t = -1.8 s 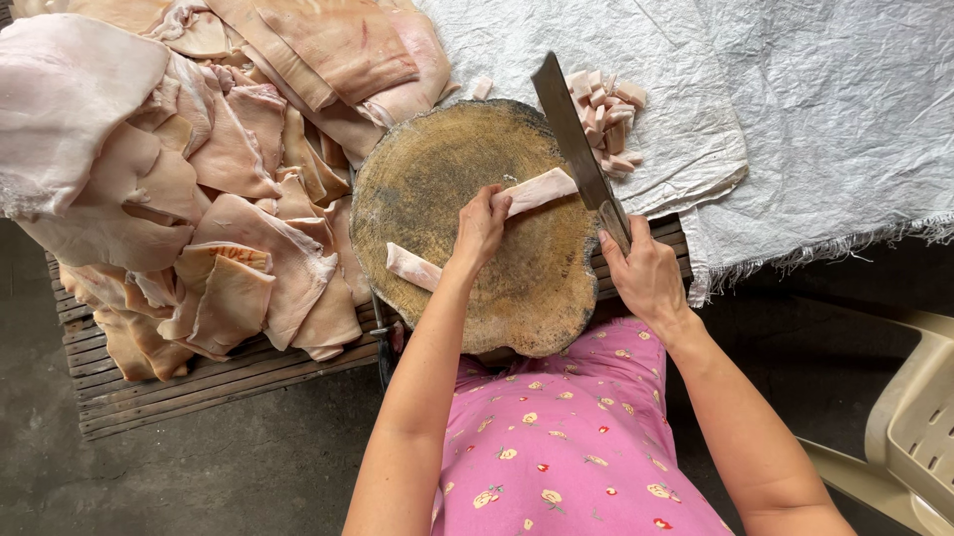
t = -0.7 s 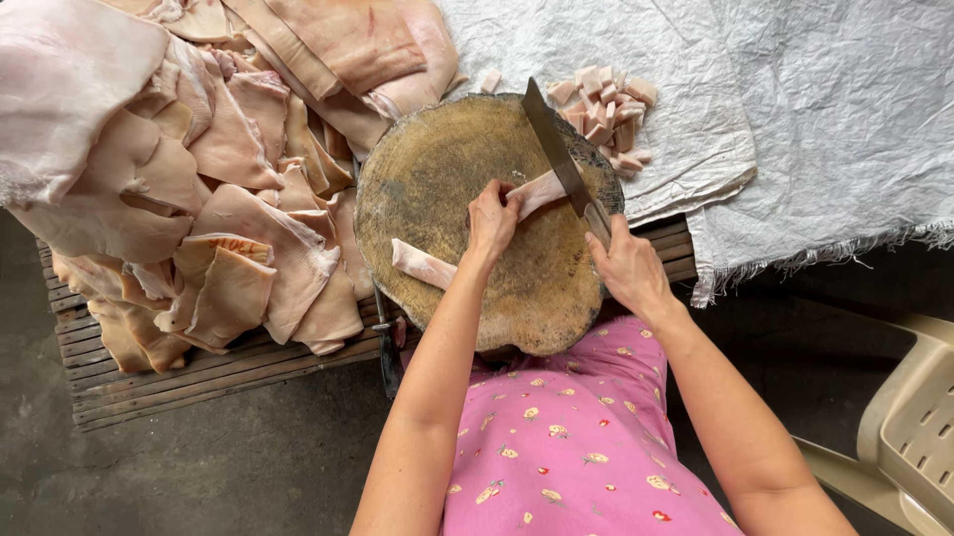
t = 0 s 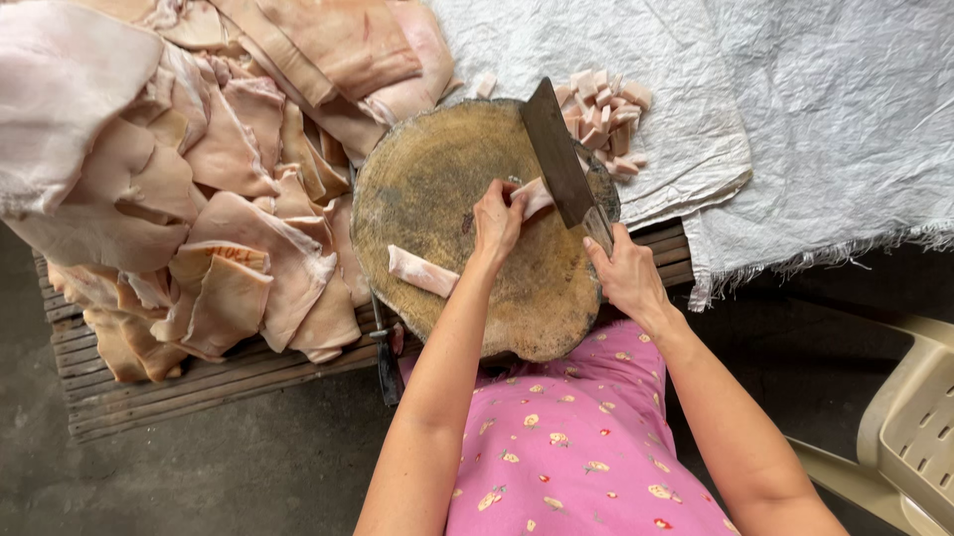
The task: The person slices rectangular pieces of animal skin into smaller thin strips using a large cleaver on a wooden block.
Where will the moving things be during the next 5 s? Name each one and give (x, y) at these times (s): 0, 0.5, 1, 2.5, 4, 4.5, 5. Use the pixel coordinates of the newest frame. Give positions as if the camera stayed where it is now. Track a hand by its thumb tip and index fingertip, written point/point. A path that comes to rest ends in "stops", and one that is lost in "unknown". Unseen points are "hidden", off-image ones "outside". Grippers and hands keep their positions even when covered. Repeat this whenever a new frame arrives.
large cleaver with wooden handle: (562, 165) (541, 176) (537, 140) (514, 145) (592, 161) (561, 171) (589, 99)
long pale skin strip: (531, 197) (532, 197) (532, 169) (518, 201) hidden hidden hidden
long pale skin strip: (423, 271) (423, 271) (423, 271) (423, 271) (541, 192) (539, 197) (535, 190)
left hand: (522, 191)/(515, 187) (524, 193)/(518, 186) (479, 195)/(474, 177) (516, 196)/(508, 179) (517, 199)/(513, 193) (512, 197)/(510, 193) (514, 191)/(514, 186)
right hand: (588, 241)/(604, 241) (567, 246)/(587, 238) (577, 233)/(595, 214) (548, 213)/(564, 211) (608, 240)/(628, 223) (587, 242)/(602, 233) (609, 215)/(630, 194)

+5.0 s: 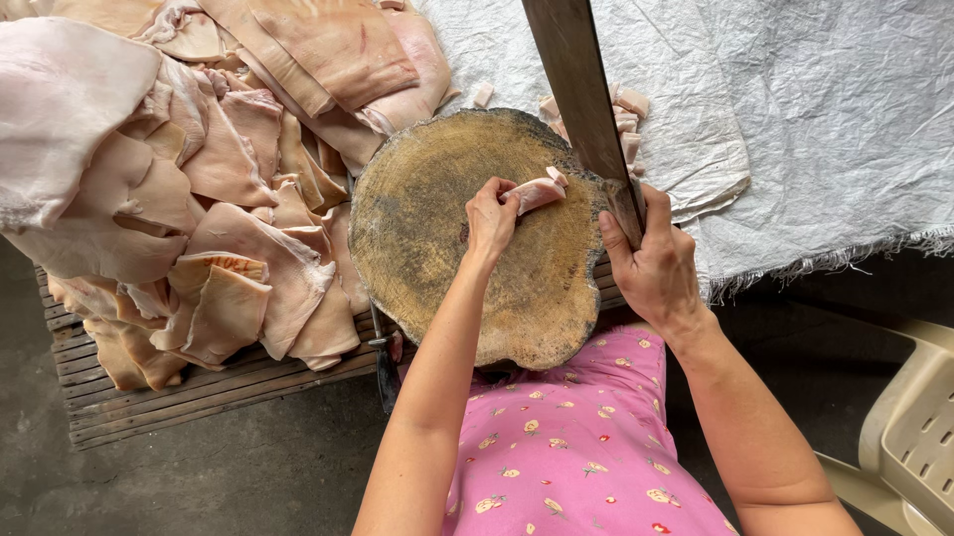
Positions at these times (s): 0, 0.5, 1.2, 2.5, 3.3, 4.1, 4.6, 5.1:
large cleaver with wooden handle: (586, 104) (554, 176) (544, 169) (546, 132) (562, 228) (415, 219) (420, 209) (458, 192)
long pale skin strip: (534, 194) (509, 204) (512, 199) (540, 195) hidden hidden hidden hidden
wide rectangular piece of skin: (227, 314) (227, 314) (227, 314) (227, 314) (227, 314) (194, 303) (175, 303) (67, 339)
wrinkled orange-tinged piece of skin: (212, 266) (212, 266) (212, 266) (212, 266) (212, 266) (212, 266) (180, 306) (309, 293)
left hand: (513, 195)/(513, 190) (488, 200)/(487, 193) (488, 201)/(487, 194) (523, 195)/(518, 192) (444, 221)/(443, 205) (256, 294)/(178, 300) (220, 304)/(188, 299) (125, 287)/(132, 272)
right hand: (607, 218)/(627, 198) (587, 250)/(605, 237) (583, 240)/(603, 224) (571, 245)/(586, 234) (613, 288)/(628, 268) (460, 286)/(479, 269) (459, 276)/(482, 256) (495, 265)/(515, 252)

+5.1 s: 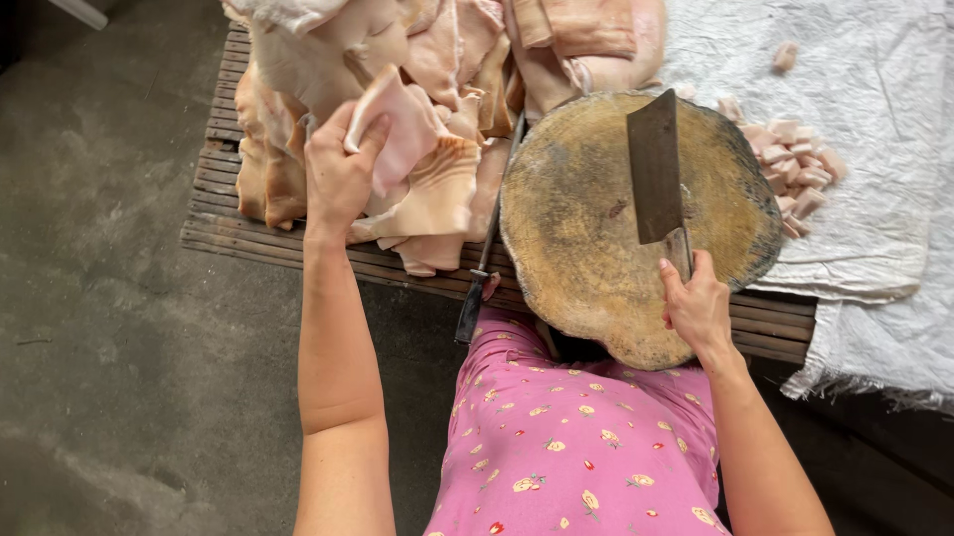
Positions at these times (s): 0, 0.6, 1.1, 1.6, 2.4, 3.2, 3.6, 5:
large cleaver with wooden handle: (659, 182) (784, 246) (717, 244) (827, 175) (743, 168) (716, 231) (699, 257) (682, 222)
wide rectangular piece of skin: (394, 128) (677, 232) (641, 233) (663, 236) (630, 228) (620, 227) (619, 237) (659, 238)
ragged pink skin offcut: hidden hidden hidden hidden (716, 238) (748, 217) stops
left hand: (388, 118)/(389, 110) (628, 221)/(612, 204) (589, 232)/(575, 218) (600, 230)/(588, 224) (578, 229)/(567, 215) (566, 227)/(557, 212) (566, 242)/(562, 226) (597, 236)/(619, 215)
right hand: (662, 261)/(677, 260) (745, 323)/(759, 325) (707, 331)/(728, 322) (779, 303)/(817, 294) (733, 243)/(742, 239) (712, 314)/(734, 310) (699, 338)/(725, 330) (684, 299)/(709, 291)

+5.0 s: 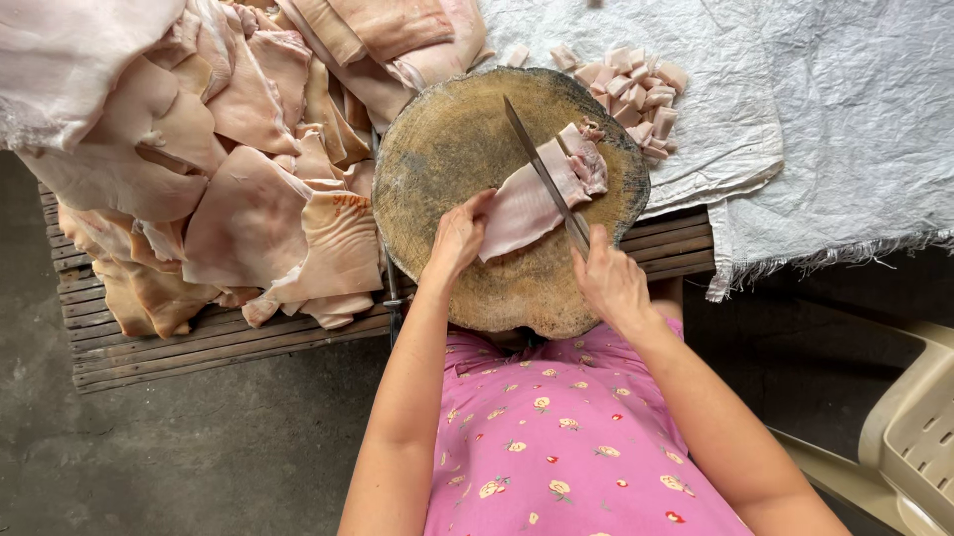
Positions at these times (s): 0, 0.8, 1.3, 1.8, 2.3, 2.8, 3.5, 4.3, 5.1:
large cleaver with wooden handle: (546, 176) (581, 118) (554, 196) (534, 181) (489, 149) (636, 147) (648, 153) (636, 152) (570, 223)
wide rectangular piece of skin: (528, 201) (525, 208) (514, 216) (521, 217) hidden hidden hidden hidden hidden
short pale skin strip: (560, 168) (560, 168) (560, 168) (560, 168) (560, 168) (540, 141) (523, 203) (484, 198) (484, 198)
short pale skin strip: hidden hidden hidden (555, 199) (555, 199) (559, 212) (545, 230) (533, 252) (533, 252)
short pale skin strip: hidden hidden hidden hidden (523, 179) (517, 206) (509, 245) (484, 233) (484, 233)
short pale skin strip: hidden hidden hidden hidden (507, 236) (467, 236) stops
left hand: (478, 218)/(492, 189) (493, 212)/(485, 203) (495, 216)/(488, 205) (494, 214)/(486, 208) (494, 223)/(495, 204) (572, 191)/(553, 147) (522, 213)/(503, 188) (551, 171)/(551, 173) (540, 206)/(543, 193)
right hand: (575, 248)/(596, 232) (579, 259)/(605, 235) (588, 270)/(605, 255) (561, 279)/(587, 257) (523, 225)/(543, 213) (635, 245)/(655, 235) (641, 239)/(659, 238) (631, 239)/(648, 232) (586, 302)/(605, 283)

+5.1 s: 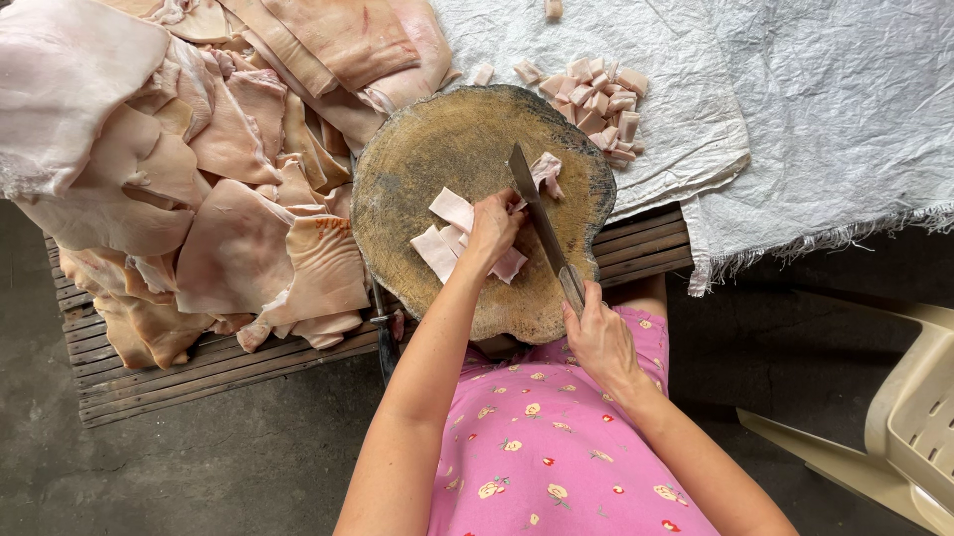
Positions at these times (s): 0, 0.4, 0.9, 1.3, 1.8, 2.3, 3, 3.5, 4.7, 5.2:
large cleaver with wooden handle: (544, 226) (513, 161) (656, 105) (711, 137) (623, 180) (576, 97) (598, 72) (549, 154) (604, 159) (568, 111)
ragged pink skin offcut: (544, 176) (545, 180) (545, 180) (545, 180) (568, 145) (539, 167) (551, 168) (548, 172) hidden hidden
short pale skin strip: (455, 210) (455, 210) (455, 210) (455, 210) (455, 210) (455, 210) (455, 210) (455, 210) (540, 161) (545, 172)
left hand: (518, 213)/(520, 199) (519, 213)/(514, 203) (605, 230)/(609, 222) (541, 194)/(517, 186) (561, 153)/(556, 147) (514, 176)/(505, 170) (524, 175)/(520, 170) (516, 179)/(514, 172) (523, 166)/(518, 158) (523, 175)/(517, 168)
right hand: (566, 302)/(583, 282) (539, 239)/(556, 226) (660, 205)/(671, 195) (699, 240)/(713, 231) (622, 266)/(640, 255) (605, 211)/(623, 196) (605, 195)/(624, 183) (577, 232)/(591, 224) (613, 244)/(630, 235) (588, 212)/(607, 201)

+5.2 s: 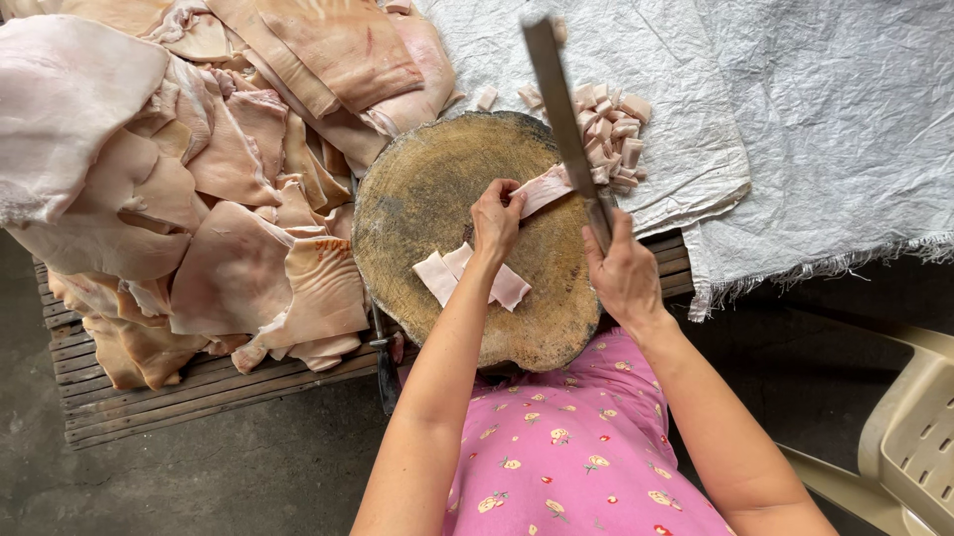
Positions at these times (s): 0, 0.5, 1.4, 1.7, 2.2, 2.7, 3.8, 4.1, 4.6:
large cleaver with wooden handle: (566, 131) (589, 101) (543, 174) (565, 143) (598, 181) (607, 172) (546, 164) (566, 167) (578, 123)
short pale skin strip: (505, 286) (505, 286) (505, 286) (505, 286) (497, 271) (534, 177) (546, 176) (531, 185) (551, 181)
left hand: (521, 192)/(515, 184) (522, 188)/(519, 180) (527, 192)/(520, 184) (518, 198)/(510, 175) (484, 260)/(483, 247) (517, 179)/(515, 172) (523, 180)/(522, 174) (504, 187)/(515, 158) (547, 200)/(533, 167)
right hand: (586, 232)/(604, 221) (597, 223)/(617, 207) (574, 248)/(594, 230) (597, 245)/(610, 224) (633, 248)/(650, 236) (617, 252)/(633, 247) (576, 238)/(597, 222) (597, 249)/(616, 236) (599, 232)/(616, 216)

